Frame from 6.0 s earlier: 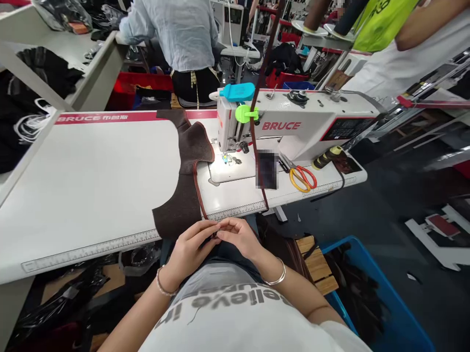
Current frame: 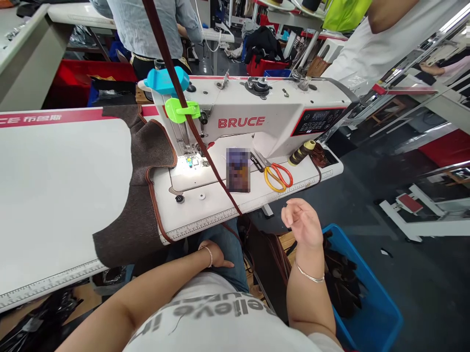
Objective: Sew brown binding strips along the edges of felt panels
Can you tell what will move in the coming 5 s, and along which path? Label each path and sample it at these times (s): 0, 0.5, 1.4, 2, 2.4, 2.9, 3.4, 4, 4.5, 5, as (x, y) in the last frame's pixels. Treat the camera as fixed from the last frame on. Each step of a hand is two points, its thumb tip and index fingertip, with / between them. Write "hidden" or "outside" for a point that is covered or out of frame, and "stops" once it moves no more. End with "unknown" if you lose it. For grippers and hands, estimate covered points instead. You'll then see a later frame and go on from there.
black thread snips: (257, 162) (257, 162) (257, 156) (276, 166) (295, 155) (305, 136) (334, 90) (326, 87) (313, 79) (304, 79)
right hand: (300, 210)/(287, 202) (275, 175)/(274, 167) (259, 162)/(257, 164) (283, 168)/(276, 164) (300, 156)/(293, 151) (312, 136)/(307, 133) (329, 98)/(327, 106) (321, 82)/(315, 92) (306, 79)/(305, 90) (300, 76)/(299, 88)

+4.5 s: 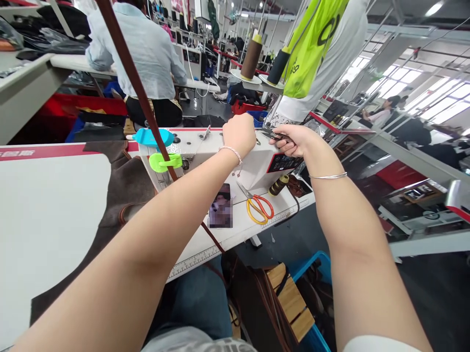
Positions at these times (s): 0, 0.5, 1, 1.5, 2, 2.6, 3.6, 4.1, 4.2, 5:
small dark metal bobbin case: (155, 239) (155, 239) (155, 239) (155, 239) (155, 239) (155, 239) (155, 239) (155, 239) (155, 237) (166, 274)
silver bobbin wound with dark thread: hidden hidden hidden hidden hidden hidden hidden (229, 270) (228, 275) (207, 277)
black thread snips: (275, 135) (269, 134) (276, 138) (239, 204) (239, 209) stops
left hand: (248, 130)/(250, 129) (248, 129)/(250, 129) (247, 130)/(250, 129) (257, 131)/(261, 125) (111, 265)/(126, 251) (89, 287)/(100, 280) (127, 265)/(133, 256) (149, 246)/(150, 233) (154, 243)/(153, 230) (169, 282)/(169, 268)
right hand: (272, 133)/(271, 141) (267, 131)/(266, 139) (273, 135)/(272, 144) (236, 209)/(240, 213) (251, 183)/(250, 181) (232, 133)/(234, 134) (297, 74)/(269, 80) (237, 267)/(227, 263) (233, 272)/(223, 270) (212, 276)/(205, 277)

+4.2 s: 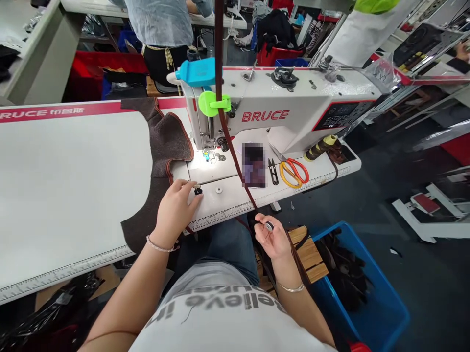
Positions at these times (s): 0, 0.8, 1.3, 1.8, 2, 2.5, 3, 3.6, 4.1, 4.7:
small dark metal bobbin case: (198, 191) (213, 219) (218, 224) (219, 222) (220, 223) (221, 221) (220, 224) (218, 228) stops
silver bobbin wound with dark thread: (269, 226) (250, 226) (232, 228) (228, 224) (229, 222) (230, 219) (229, 220) (220, 228) (215, 229) (214, 228)
left hand: (199, 195)/(197, 184) (219, 225)/(216, 215) (223, 231)/(221, 219) (224, 230)/(224, 217) (224, 229)/(223, 216) (224, 229)/(220, 218) (223, 233)/(221, 219) (220, 234)/(223, 222) (217, 230)/(220, 221) (215, 229)/(218, 222)
right hand: (275, 224)/(263, 222) (256, 225)/(247, 225) (234, 231)/(230, 223) (227, 226)/(225, 221) (228, 224)/(226, 218) (229, 221)/(227, 216) (231, 222)/(227, 216) (221, 233)/(216, 226) (223, 233)/(220, 226) (227, 228)/(226, 233)

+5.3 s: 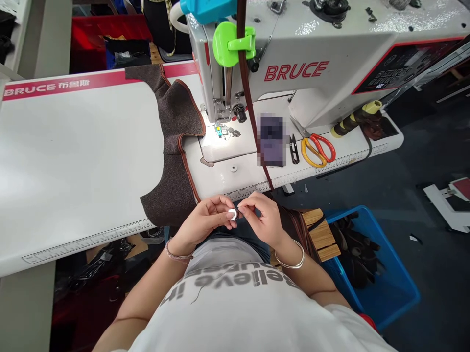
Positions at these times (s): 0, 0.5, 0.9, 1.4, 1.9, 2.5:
small dark metal bobbin case: (232, 214) (231, 215) (228, 215) (224, 213) (219, 212) hidden
silver bobbin wound with dark thread: (232, 214) (231, 215) (228, 215) (224, 213) (219, 212) hidden
left hand: (235, 214)/(232, 210) (236, 214)/(233, 211) (231, 214)/(230, 212) (227, 211)/(227, 209) (221, 209)/(221, 206) (235, 216)/(235, 214)
right hand: (242, 207)/(239, 211) (240, 208)/(239, 213) (242, 211)/(242, 217) (249, 206)/(248, 209) (254, 203)/(254, 208) (233, 223)/(231, 215)

